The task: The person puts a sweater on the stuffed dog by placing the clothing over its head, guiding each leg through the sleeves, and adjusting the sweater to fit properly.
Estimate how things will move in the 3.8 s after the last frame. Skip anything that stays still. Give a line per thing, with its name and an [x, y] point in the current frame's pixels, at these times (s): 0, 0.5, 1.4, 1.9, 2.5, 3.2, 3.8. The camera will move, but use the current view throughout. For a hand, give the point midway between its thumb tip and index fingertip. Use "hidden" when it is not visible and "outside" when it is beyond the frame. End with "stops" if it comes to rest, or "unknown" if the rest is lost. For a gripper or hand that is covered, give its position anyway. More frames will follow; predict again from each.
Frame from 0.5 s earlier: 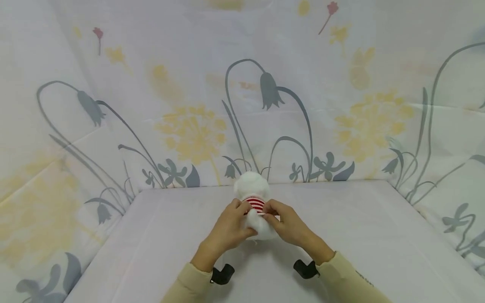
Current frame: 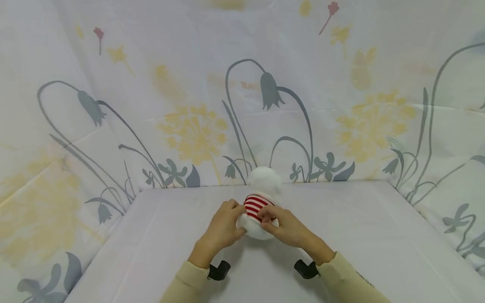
white stuffed dog: [260, 204] [256, 207] [258, 207] [258, 208] [260, 208] [249, 208] [261, 209]
red and white striped sweater: [257, 206] [255, 217] [256, 216] [252, 218] [260, 224] [243, 224] [256, 227]
left hand: [248, 222] [253, 228] [253, 221] [242, 213] [263, 201] [244, 198] [251, 198]
right hand: [262, 221] [271, 224] [269, 207] [268, 214] [276, 199] [266, 194] [272, 202]

